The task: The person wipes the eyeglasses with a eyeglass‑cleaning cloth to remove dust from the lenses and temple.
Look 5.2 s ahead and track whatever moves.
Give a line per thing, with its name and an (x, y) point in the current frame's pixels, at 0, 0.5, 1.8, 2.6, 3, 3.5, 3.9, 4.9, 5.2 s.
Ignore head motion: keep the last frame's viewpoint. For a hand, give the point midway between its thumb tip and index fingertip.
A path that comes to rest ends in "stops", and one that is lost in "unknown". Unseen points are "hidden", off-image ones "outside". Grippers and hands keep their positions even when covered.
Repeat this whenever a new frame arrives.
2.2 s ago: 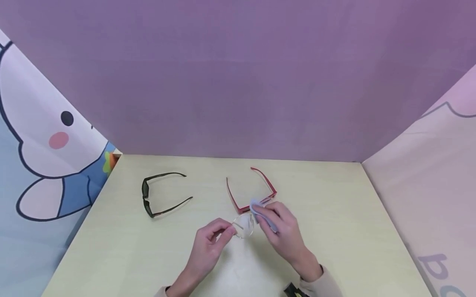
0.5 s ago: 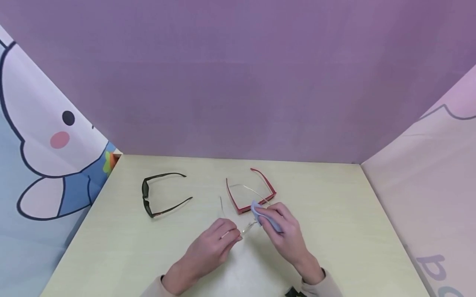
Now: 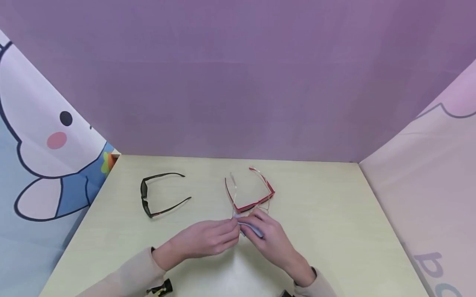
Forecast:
light blue cleaning cloth: (249, 225) (250, 221) (247, 218) (250, 225) (249, 228) (249, 227) (248, 224) (253, 217) (266, 207)
right hand: (238, 224) (237, 217) (238, 218) (234, 223) (234, 226) (234, 226) (237, 223) (242, 215) (257, 205)

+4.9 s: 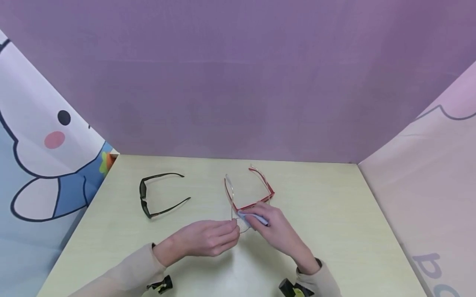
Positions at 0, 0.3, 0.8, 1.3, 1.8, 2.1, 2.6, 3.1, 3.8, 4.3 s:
thin gold-framed clear eyeglasses: (249, 218) (249, 216) (248, 217) (249, 216) (250, 212) (251, 212) (251, 213) (252, 213) (252, 208) (248, 185)
light blue cleaning cloth: (253, 218) (266, 207) (269, 212) (269, 211) (269, 209) (264, 210) (264, 212) (265, 213) (278, 199) (286, 199)
left hand: (233, 233) (231, 231) (231, 231) (233, 229) (234, 226) (235, 226) (235, 226) (235, 226) (234, 217) (227, 199)
right hand: (242, 216) (257, 206) (258, 213) (259, 212) (259, 210) (255, 210) (255, 212) (256, 212) (270, 196) (280, 195)

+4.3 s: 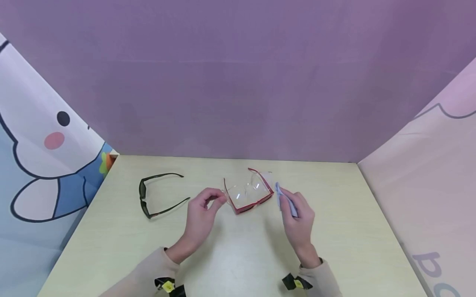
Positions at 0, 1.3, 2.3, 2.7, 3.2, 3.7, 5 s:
thin gold-framed clear eyeglasses: (246, 185) (233, 167) (246, 178) (246, 178) (244, 178) (246, 181) (242, 179)
light blue cleaning cloth: (285, 199) (257, 201) (248, 208) (250, 208) (253, 206) (252, 208) (261, 204)
right hand: (279, 195) (250, 196) (239, 204) (242, 205) (245, 204) (242, 205) (252, 201)

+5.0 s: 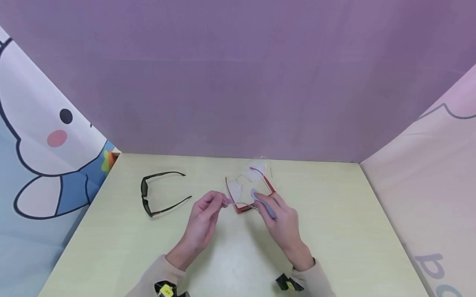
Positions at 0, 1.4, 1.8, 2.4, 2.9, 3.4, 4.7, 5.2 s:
thin gold-framed clear eyeglasses: (244, 177) (251, 197) stops
light blue cleaning cloth: (263, 203) (268, 191) (264, 195) (262, 199) (261, 202) (264, 197) (268, 207) (274, 199)
left hand: (222, 198) (233, 213) (233, 213) (232, 213) (230, 212) (230, 212) (226, 219) (226, 218)
right hand: (254, 200) (265, 192) (261, 196) (259, 200) (259, 204) (261, 199) (269, 194) (272, 185)

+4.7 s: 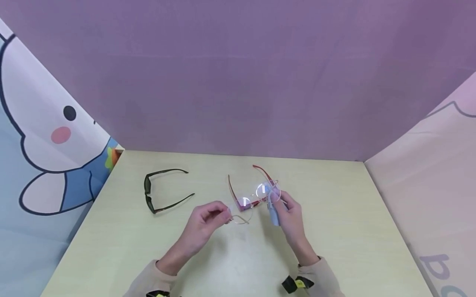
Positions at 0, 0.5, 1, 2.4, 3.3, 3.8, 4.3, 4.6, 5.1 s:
thin gold-framed clear eyeglasses: (253, 196) (253, 195) (253, 193) (250, 193) (221, 183) (216, 191) stops
light blue cleaning cloth: (271, 205) (277, 198) (277, 195) (266, 216) (269, 221) stops
left hand: (229, 218) (229, 217) (229, 215) (223, 212) (205, 201) (201, 203) (199, 207) (200, 205) (223, 204)
right hand: (272, 193) (275, 184) (275, 181) (263, 203) (266, 208) stops

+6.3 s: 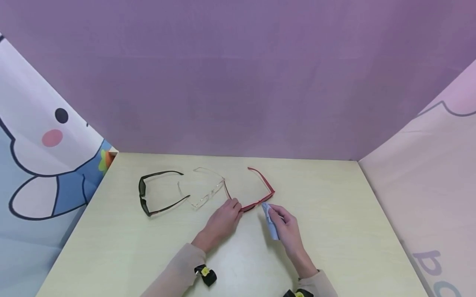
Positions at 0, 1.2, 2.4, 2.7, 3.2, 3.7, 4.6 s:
light blue cleaning cloth: (270, 221) (252, 210) (255, 206) (248, 209) (254, 206) (256, 203) (250, 209)
red sunglasses: (257, 203) (266, 198) (260, 196) stops
left hand: (240, 212) (250, 218) (246, 219) stops
right hand: (267, 208) (249, 213) (249, 208) (245, 212) (247, 208) (249, 206) (245, 212)

